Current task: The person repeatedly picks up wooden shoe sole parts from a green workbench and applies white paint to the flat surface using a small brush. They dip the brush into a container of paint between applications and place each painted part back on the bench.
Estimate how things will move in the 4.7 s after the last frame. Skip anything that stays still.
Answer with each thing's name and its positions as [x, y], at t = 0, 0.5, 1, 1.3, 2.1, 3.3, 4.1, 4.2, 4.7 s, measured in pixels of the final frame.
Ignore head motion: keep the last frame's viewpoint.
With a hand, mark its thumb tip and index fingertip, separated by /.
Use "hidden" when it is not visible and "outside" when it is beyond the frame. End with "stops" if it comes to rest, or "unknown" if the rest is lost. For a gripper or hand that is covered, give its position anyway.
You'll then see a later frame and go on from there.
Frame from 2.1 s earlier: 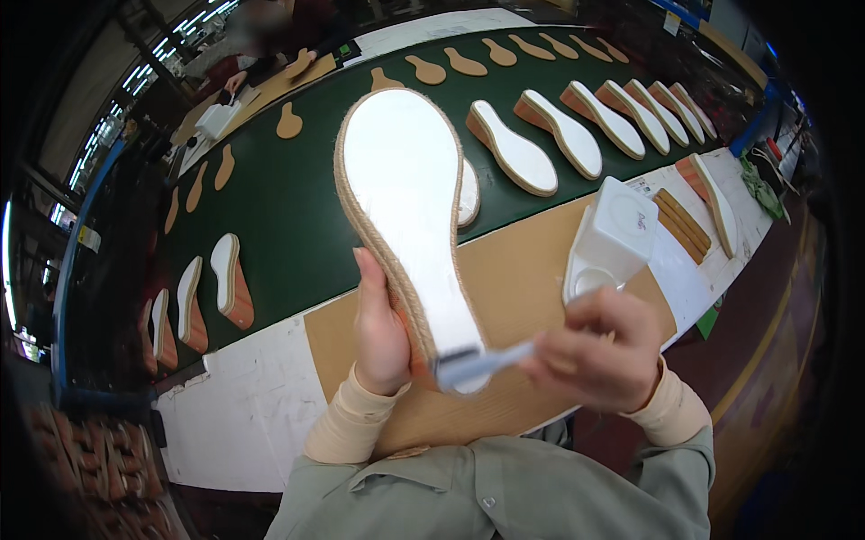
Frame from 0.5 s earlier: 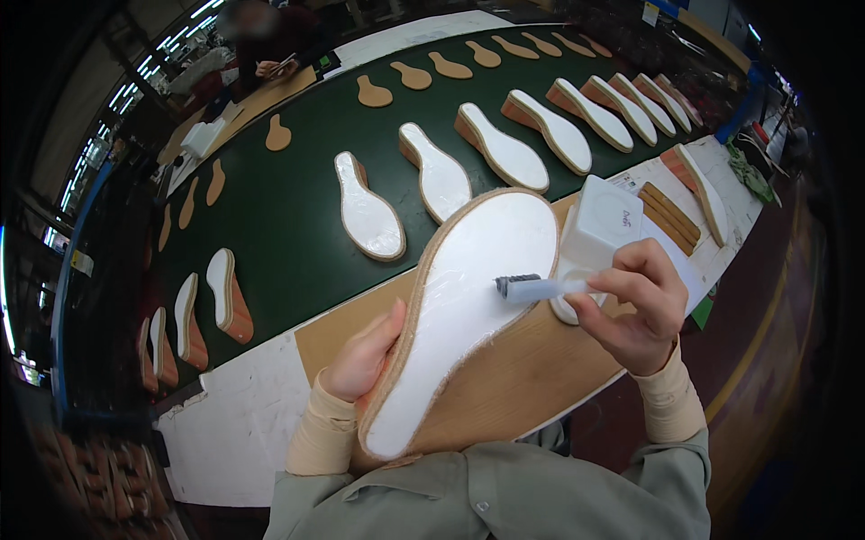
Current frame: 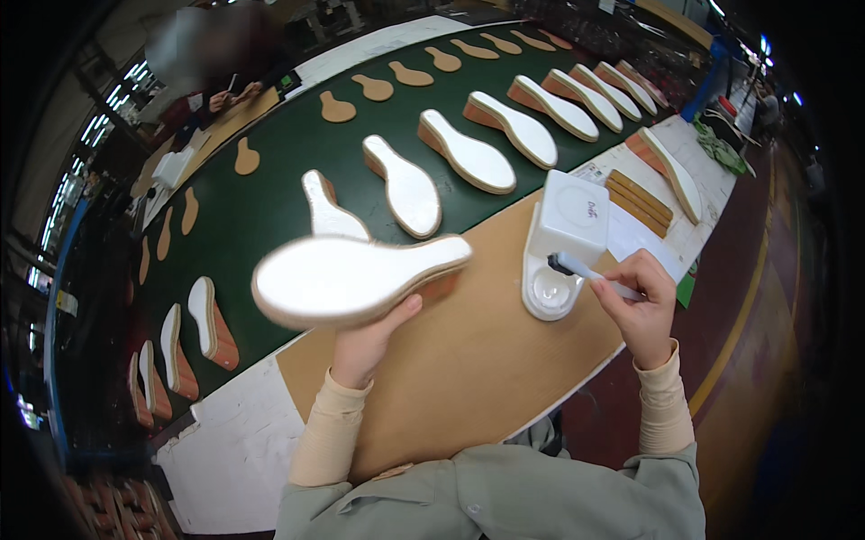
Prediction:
small light-blue brush: [589, 274] [575, 295] [471, 337] [406, 321] [386, 405] [515, 491] [569, 463] [562, 504] [602, 459]
white-topped wedge shoe sole: [362, 278] [402, 344] [378, 310] [346, 297] [290, 316] [471, 518] outside outside hidden
left hand: [417, 298]/[404, 272] [325, 328]/[399, 308] [333, 313]/[399, 271] [324, 308]/[397, 254] [283, 299]/[350, 244] [386, 393]/[477, 362] [424, 487]/[523, 470] [413, 495]/[510, 478] [293, 425]/[378, 392]
right hand: [592, 288]/[608, 281] [580, 302]/[595, 303] [485, 349]/[499, 337] [436, 339]/[453, 325] [420, 400]/[429, 386] [538, 471]/[561, 469] [595, 449]/[621, 441] [590, 486]/[610, 480] [615, 458]/[627, 437]

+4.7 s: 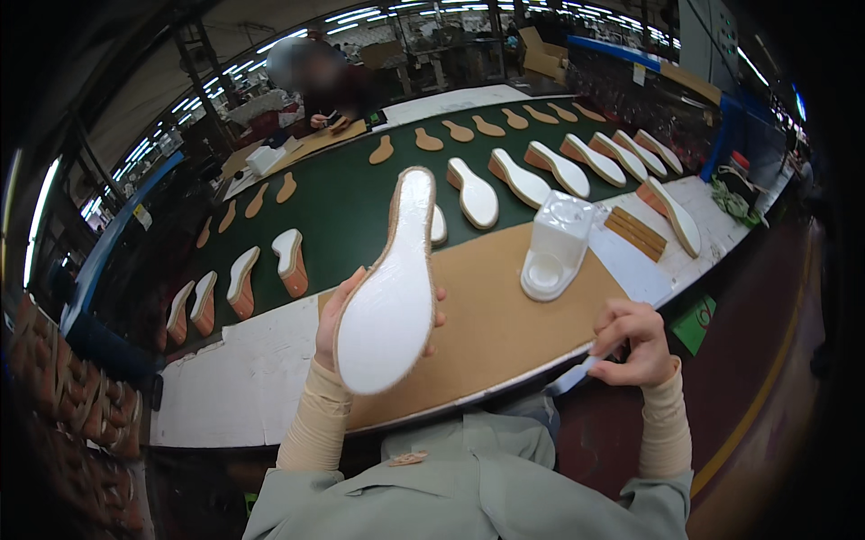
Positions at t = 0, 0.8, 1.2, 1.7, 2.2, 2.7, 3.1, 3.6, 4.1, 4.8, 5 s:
small light-blue brush: [578, 373] [611, 302] [597, 297] [589, 297] [600, 285] [567, 288] [478, 244] [401, 269] [436, 217] [435, 238] [426, 291]
white-topped wedge shoe sole: [393, 288] [354, 208] [369, 206] stops
white-topped wedge shoe sole: [289, 261] [289, 261] [264, 272] [308, 251] [350, 232] [411, 254] [418, 241] [375, 224] [389, 214] [393, 196] [393, 200]
left hand: [358, 272]/[420, 262] [335, 233]/[348, 231] [248, 267]/[239, 264] [296, 234]/[304, 236] [327, 245]/[362, 239] [387, 268]/[428, 272] [398, 259]/[448, 270] [359, 251]/[418, 252] [362, 243]/[425, 248] [364, 217]/[421, 227] [371, 218]/[424, 226]
right hand: [589, 371]/[600, 355] [611, 308]/[621, 307] [600, 301]/[607, 299] [592, 304]/[601, 306] [604, 293]/[613, 294] [570, 291]/[584, 291] [484, 246]/[495, 254] [416, 277]/[425, 262] [445, 228]/[458, 215] [455, 241]/[463, 227] [444, 283]/[451, 267]

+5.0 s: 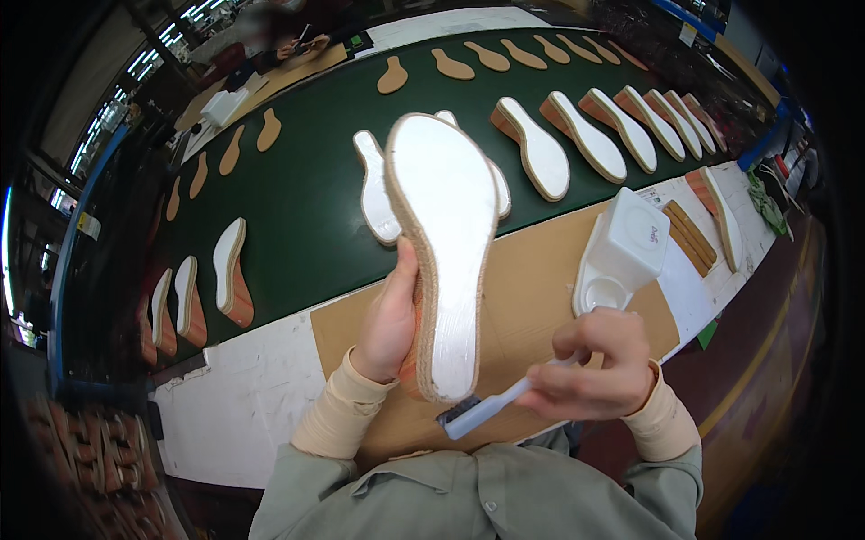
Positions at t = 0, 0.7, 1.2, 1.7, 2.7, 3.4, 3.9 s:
small light-blue brush: [500, 401] [495, 396] [506, 353] [593, 354] [603, 333] [480, 331] [453, 349]
white-topped wedge shoe sole: [445, 250] [472, 283] [455, 297] [433, 259] [443, 358] [457, 251] [454, 240]
left hand: [388, 237]/[470, 246] [424, 261]/[486, 283] [402, 276]/[448, 286] [392, 263]/[450, 275] [387, 328]/[460, 325] [397, 248]/[474, 210] [377, 253]/[474, 219]
right hand: [520, 383]/[539, 373] [516, 384]/[535, 373] [534, 341]/[553, 331] [595, 359]/[609, 348] [612, 340]/[621, 347] [507, 342]/[529, 338] [496, 351]/[519, 344]

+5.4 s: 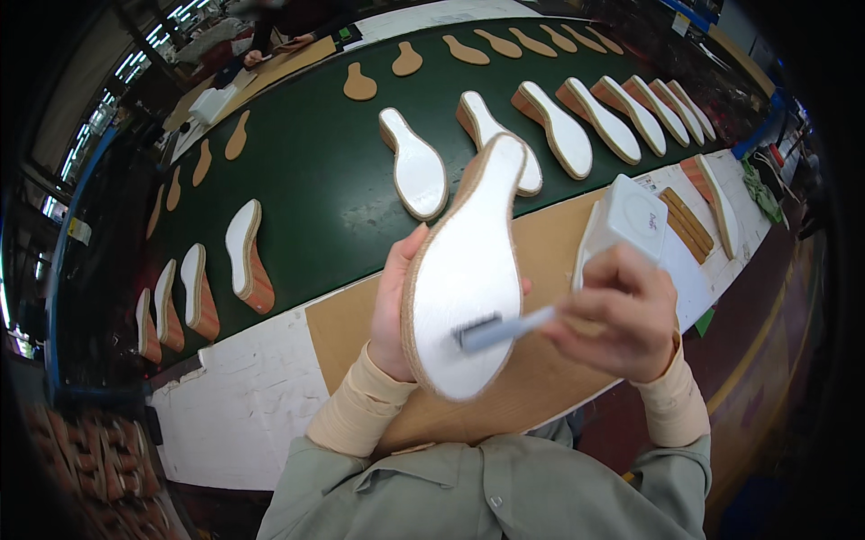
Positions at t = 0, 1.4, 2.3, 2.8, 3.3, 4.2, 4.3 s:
small light-blue brush: [514, 327] [504, 403] [516, 347] [475, 400] [447, 409] [467, 389] [475, 382]
white-topped wedge shoe sole: [468, 270] [462, 298] [448, 290] [419, 275] [404, 267] [374, 254] [373, 248]
left hand: [412, 231]/[487, 216] [399, 245]/[485, 249] [386, 244]/[475, 236] [358, 241]/[449, 222] [350, 233]/[434, 213] [323, 230]/[400, 200] [322, 226]/[397, 196]
right hand: [541, 320]/[562, 306] [536, 382]/[561, 369] [542, 337]/[567, 319] [509, 388]/[535, 378] [481, 387]/[502, 377] [497, 367]/[512, 350] [502, 367]/[517, 349]

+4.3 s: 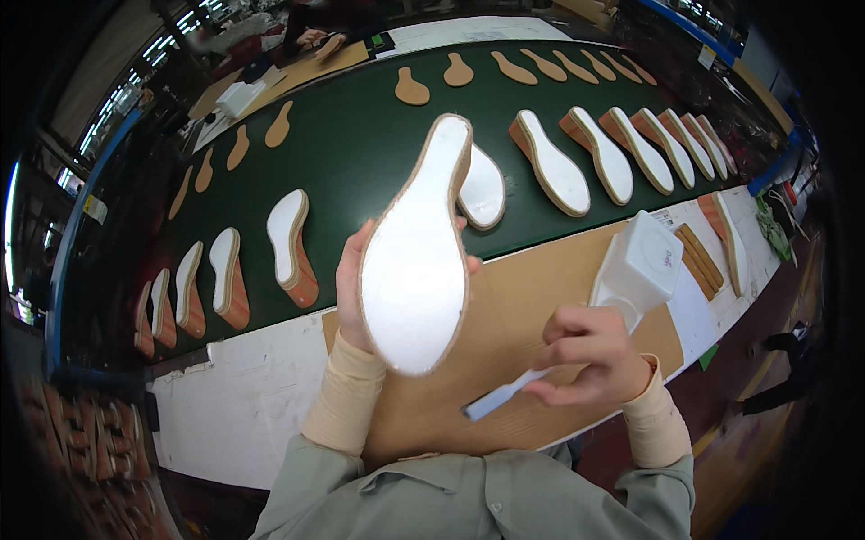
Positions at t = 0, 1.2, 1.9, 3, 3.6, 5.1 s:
small light-blue brush: [506, 391] [634, 330] [599, 358] [494, 350] [506, 328] [509, 372]
white-topped wedge shoe sole: [418, 250] [439, 184] stops
white-topped wedge shoe sole: [291, 247] [292, 237] [375, 226] [463, 252] [443, 244] [479, 312]
left hand: [364, 224]/[442, 202] [284, 243]/[267, 242] [334, 218]/[397, 202] [406, 273]/[476, 263] [359, 244]/[450, 239] [413, 271]/[476, 292]
right hand: [533, 378]/[550, 361] [640, 337]/[652, 340] [615, 355]/[618, 357] [534, 351]/[558, 346] [534, 349]/[560, 344] [548, 362]/[569, 354]

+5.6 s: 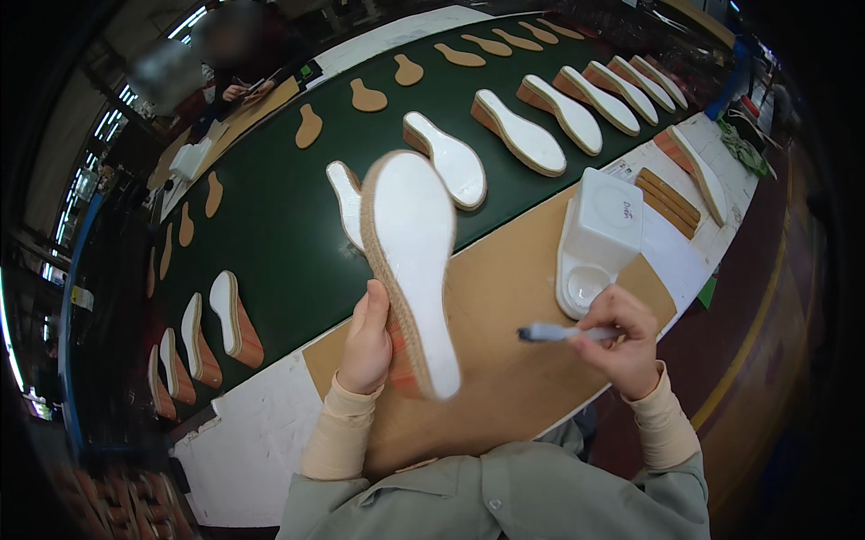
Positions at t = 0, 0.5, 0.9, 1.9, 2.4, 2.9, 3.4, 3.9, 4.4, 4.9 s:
small light-blue brush: [565, 333] [614, 297] [606, 298] [468, 364] [472, 263] [434, 331] [445, 426] [462, 428] [494, 335] [498, 389]
white-topped wedge shoe sole: [411, 270] [426, 320] [449, 344] [426, 270] [423, 264] [418, 276] [403, 288] [409, 300] [444, 324] [430, 341]
left hand: [369, 280]/[416, 267] [428, 342]/[411, 289] [381, 334]/[456, 325] [358, 283]/[444, 229] [355, 288]/[442, 229] [355, 276]/[445, 231] [350, 278]/[431, 239] [358, 283]/[437, 255] [389, 302]/[467, 292] [379, 324]/[463, 321]
right hand: [571, 340]/[586, 333] [621, 305]/[636, 306] [611, 306]/[626, 304] [505, 361]/[527, 354] [499, 301]/[525, 290] [479, 345]/[493, 328] [480, 402]/[494, 394] [500, 397]/[514, 387] [524, 351]/[543, 334] [534, 372]/[551, 356]

